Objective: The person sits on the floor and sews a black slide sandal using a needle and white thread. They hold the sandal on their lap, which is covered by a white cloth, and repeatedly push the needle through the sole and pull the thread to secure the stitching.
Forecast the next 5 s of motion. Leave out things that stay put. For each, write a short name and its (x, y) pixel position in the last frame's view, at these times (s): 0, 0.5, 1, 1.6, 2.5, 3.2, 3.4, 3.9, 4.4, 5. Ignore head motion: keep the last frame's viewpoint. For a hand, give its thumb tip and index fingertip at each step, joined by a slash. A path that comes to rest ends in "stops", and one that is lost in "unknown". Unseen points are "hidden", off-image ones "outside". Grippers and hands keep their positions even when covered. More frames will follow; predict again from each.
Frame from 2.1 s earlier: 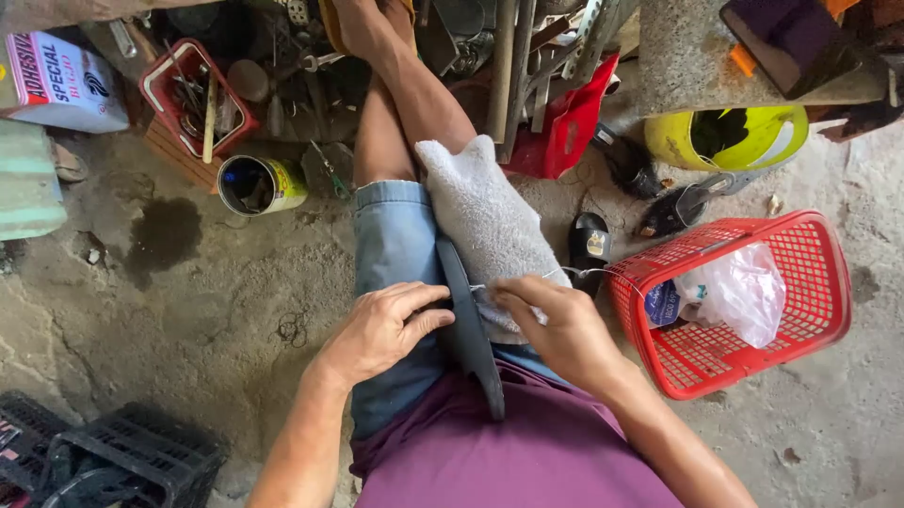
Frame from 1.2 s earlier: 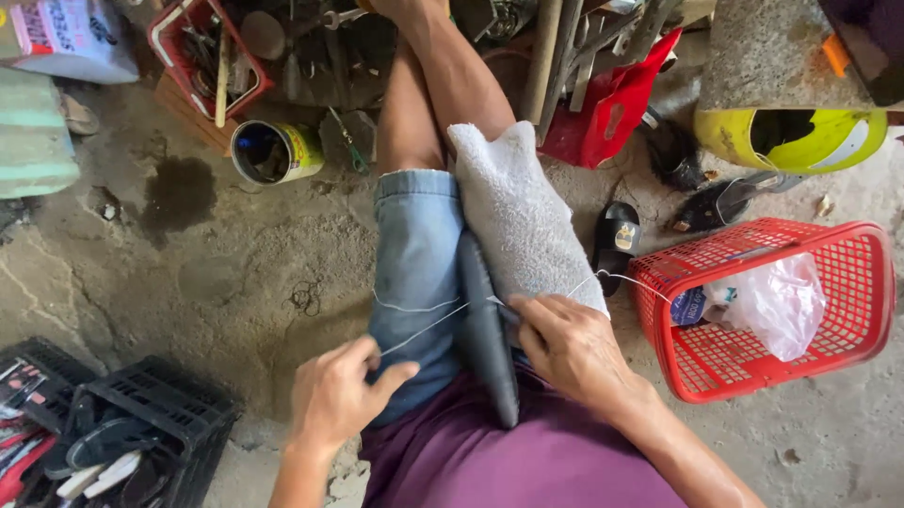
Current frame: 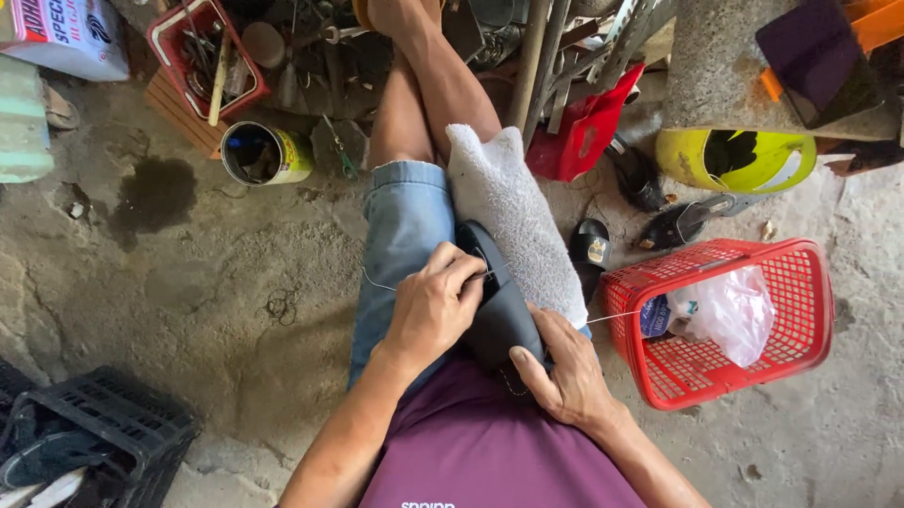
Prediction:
black slide sandal: (500, 308) (498, 313) (498, 313) (497, 309) (533, 297) (542, 289) (545, 290) (493, 307) (495, 303) (476, 324)
sewing needle (awl) with dark handle: (475, 277) (257, 340) (461, 314) (469, 318) (502, 289) (545, 257) (540, 256) (474, 262) (484, 258) hidden
white thread: (384, 286) (390, 303) (406, 291) (405, 302) (429, 275) stops
left hand: (479, 278)/(483, 274) (286, 329)/(293, 324) (455, 305)/(473, 293) (462, 316)/(486, 295) (477, 332)/(490, 291) (519, 289)/(540, 266) (514, 290)/(534, 267) (443, 276)/(468, 260) (461, 270)/(483, 259) (462, 311)/(464, 292)
right hand: (517, 351)/(523, 308) (619, 285)/(626, 321) (530, 302)/(514, 264) (520, 372)/(530, 292) (597, 311)/(581, 299) (609, 297)/(593, 278) (593, 318)/(598, 272) (527, 362)/(526, 283) (495, 365)/(523, 283) (507, 306)/(515, 300)

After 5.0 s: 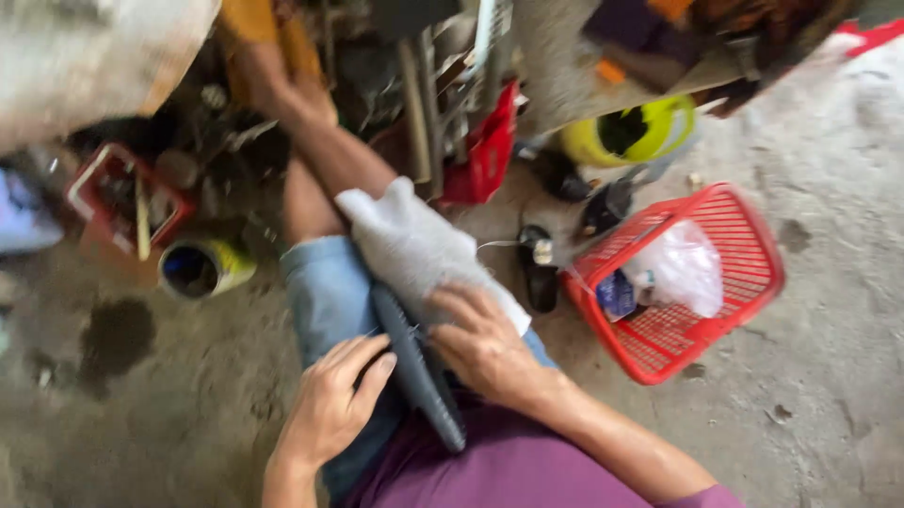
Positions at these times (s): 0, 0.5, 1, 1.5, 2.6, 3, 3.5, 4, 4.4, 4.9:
black slide sandal: (418, 367) (418, 366) (422, 357) (428, 344) (415, 395) (403, 468) (401, 432) (408, 358) stops
sewing needle (awl) with dark handle: hidden hidden hidden hidden hidden hidden hidden hidden (377, 351) (308, 400)
white thread: (497, 244) (497, 244) (497, 244) (497, 244) (421, 375) (534, 488) (406, 388) (425, 327) (405, 328) (352, 351)
left hand: (388, 362)/(391, 342) (390, 364)/(387, 340) (394, 357)/(390, 335) (402, 348)/(396, 329) (392, 403)/(389, 369) (377, 460)/(376, 414) (385, 415)/(387, 381) (389, 364)/(393, 336) (398, 365)/(366, 367) (327, 397)/(291, 430)
right hand: (427, 344)/(435, 335) (609, 150)/(621, 118) (637, 77)/(670, 16) (648, 57)/(658, 11) (440, 384)/(427, 357) outside (411, 391)/(408, 374) (442, 335)/(423, 300) (440, 331)/(420, 327) (436, 349)/(434, 350)

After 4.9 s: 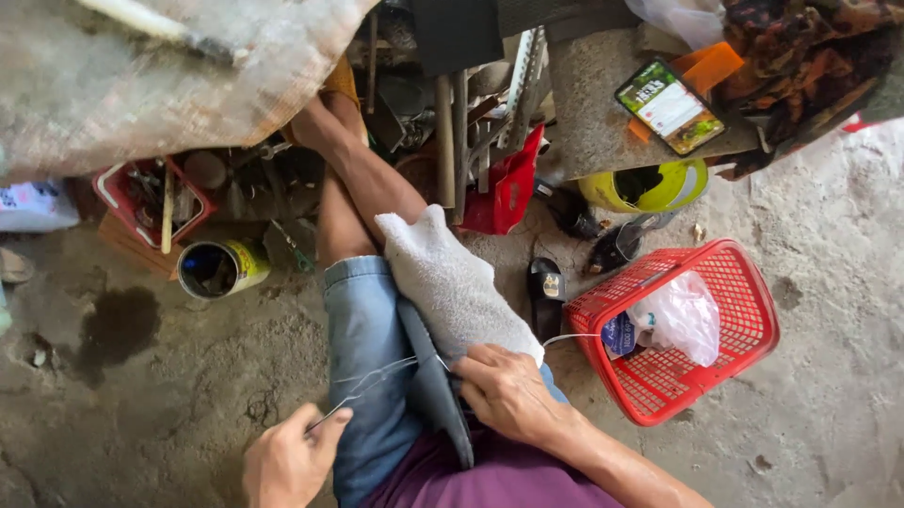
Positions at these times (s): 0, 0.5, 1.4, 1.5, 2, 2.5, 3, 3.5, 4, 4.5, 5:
black slide sandal: (438, 384) (426, 389) (454, 370) (453, 367) (454, 364) (450, 368) (453, 378) (457, 375) (456, 374) (454, 374) (446, 388)
sewing needle (awl) with dark handle: (328, 415) (342, 398) (413, 351) (415, 346) (424, 358) (410, 391) (419, 375) (427, 369) (367, 400) (382, 401) (397, 402)
white thread: (381, 373) (374, 372) (421, 345) (422, 342) (424, 347) (427, 356) (416, 360) (424, 350) (403, 373) (376, 363) (418, 371)
left hand: (347, 414)/(307, 444) (363, 393)/(367, 396) (400, 346)/(404, 334) (404, 344)/(409, 327) (407, 349)/(408, 354) (421, 398)/(418, 395) (414, 370)/(397, 398) (429, 369)/(416, 345) (353, 412)/(359, 434) (283, 393)/(272, 377) (404, 396)/(411, 381)
right hand: (463, 379)/(461, 379) (506, 429)/(494, 434) (482, 402)/(483, 359) (486, 399)/(486, 359) (488, 395)/(484, 358) (478, 397)/(470, 367) (473, 406)/(468, 364) (471, 404)/(472, 375) (474, 404)/(474, 367) (469, 406)/(471, 367) (497, 400)/(510, 400)

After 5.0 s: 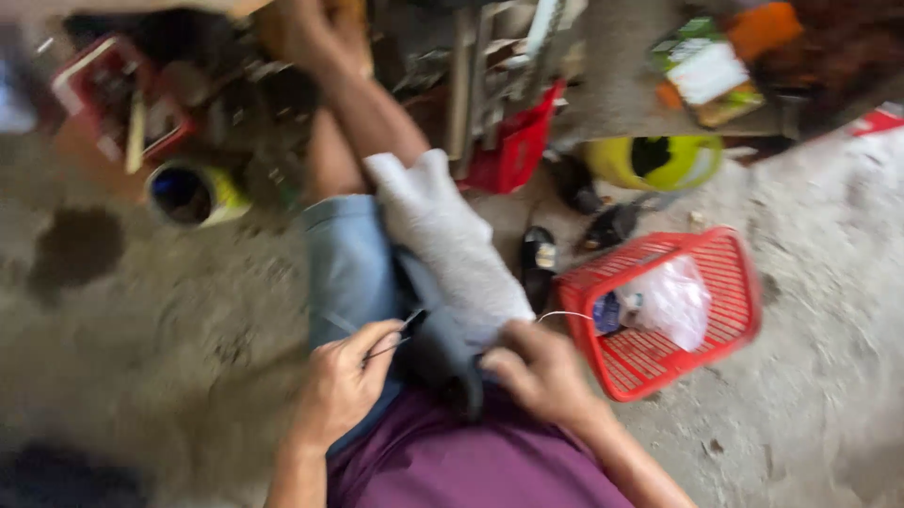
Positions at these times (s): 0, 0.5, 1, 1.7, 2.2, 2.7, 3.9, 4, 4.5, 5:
black slide sandal: (438, 339) (439, 330) (445, 327) (496, 356) (636, 388) (602, 404) (550, 338) (545, 331) (526, 320) (526, 320)
sewing needle (awl) with dark handle: (384, 349) (415, 346) (420, 342) (406, 413) outside outside (275, 397) (321, 380) (512, 306) (522, 300)
white thread: (411, 317) (348, 322) (344, 322) (452, 361) (490, 419) (459, 423) (408, 330) (440, 312) (406, 294) (406, 294)
left hand: (393, 343)/(401, 329) (401, 344)/(423, 318) (412, 340)/(431, 319) (412, 410)/(424, 388) outside/(349, 500) outside/(337, 486) (292, 395)/(294, 365) (349, 374)/(356, 346) (469, 341)/(503, 312) (483, 334)/(514, 303)
right hand: (488, 357)/(501, 359) (615, 311)/(597, 328) (476, 426)/(482, 347) (575, 363)/(549, 331) (748, 449)/(727, 441) (714, 444)/(691, 414) (632, 336)/(612, 332) (624, 327)/(600, 318) (603, 321)/(576, 314) (602, 324)/(573, 313)

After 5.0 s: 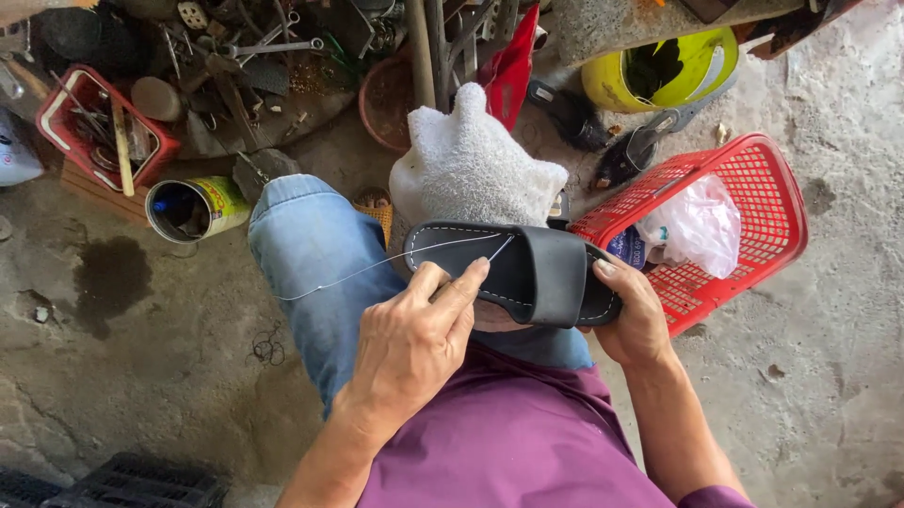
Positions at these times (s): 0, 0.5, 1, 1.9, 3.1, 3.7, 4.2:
black slide sandal: (514, 274) (503, 289) (430, 309) (438, 320) (428, 319) (421, 327) (437, 312)
sewing needle (awl) with dark handle: (494, 254) (464, 280) (393, 280) hidden (294, 355) (344, 348) (393, 340)
white thread: (384, 261) (384, 261) (384, 261) (384, 261) (365, 319) (389, 302) (400, 335)
left hand: (460, 296)/(485, 259) (439, 310)/(455, 276) (374, 295)/(391, 278) (415, 334)/(410, 306) (325, 354)/(292, 378) (371, 334)/(389, 309) (387, 338)/(359, 375)
right hand: (596, 264)/(567, 258) (559, 333)/(550, 276) (449, 371)/(451, 307) (468, 326)/(468, 316) (465, 302)/(449, 283) (448, 440)/(442, 326) (452, 370)/(487, 351)

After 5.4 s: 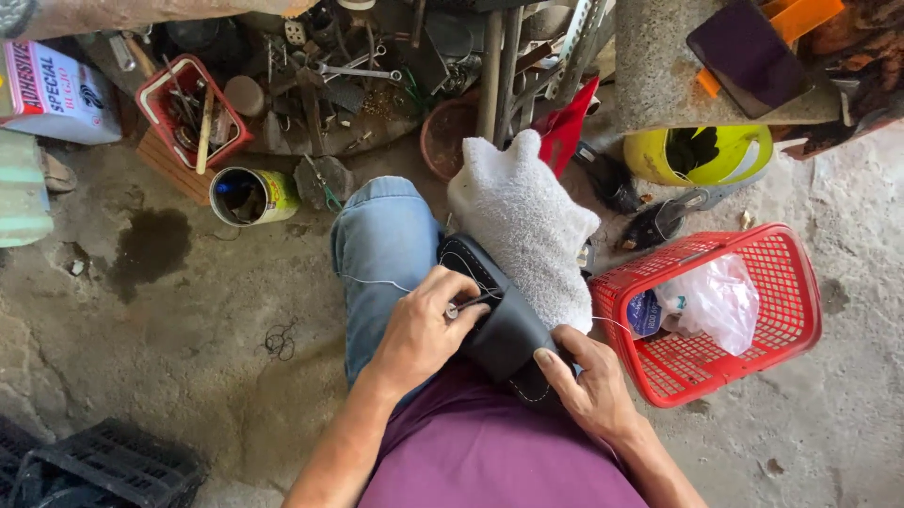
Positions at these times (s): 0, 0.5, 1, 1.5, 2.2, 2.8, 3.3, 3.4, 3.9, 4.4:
black slide sandal: (501, 319) (501, 317) (499, 316) (496, 319) (503, 325) (499, 324) (500, 323) (502, 325) (499, 327) (523, 320)
sewing needle (awl) with dark handle: (468, 303) (462, 294) (478, 301) (327, 353) (473, 324) (460, 315) (455, 316) (460, 320) (315, 321) (374, 317)
white thread: (395, 284) (480, 289) (473, 297) (412, 325) (394, 308) (386, 306) (386, 306) (385, 306) (426, 294) (448, 288)
left hand: (484, 308)/(475, 301) (461, 292)/(460, 291) (486, 294)/(487, 282) (339, 356)/(332, 368) (466, 328)/(477, 317) (468, 323)/(487, 312) (471, 325)/(483, 315) (455, 329)/(464, 320) (327, 314)/(335, 296) (397, 321)/(392, 292)
right hand: (543, 354)/(554, 359) (543, 352)/(554, 357) (543, 349)/(553, 354) (531, 361)/(541, 355) (558, 386)/(555, 310) (515, 416)/(538, 363) (513, 408)/(523, 340) (550, 393)/(543, 352) (533, 349)/(552, 309) (566, 344)/(559, 296)

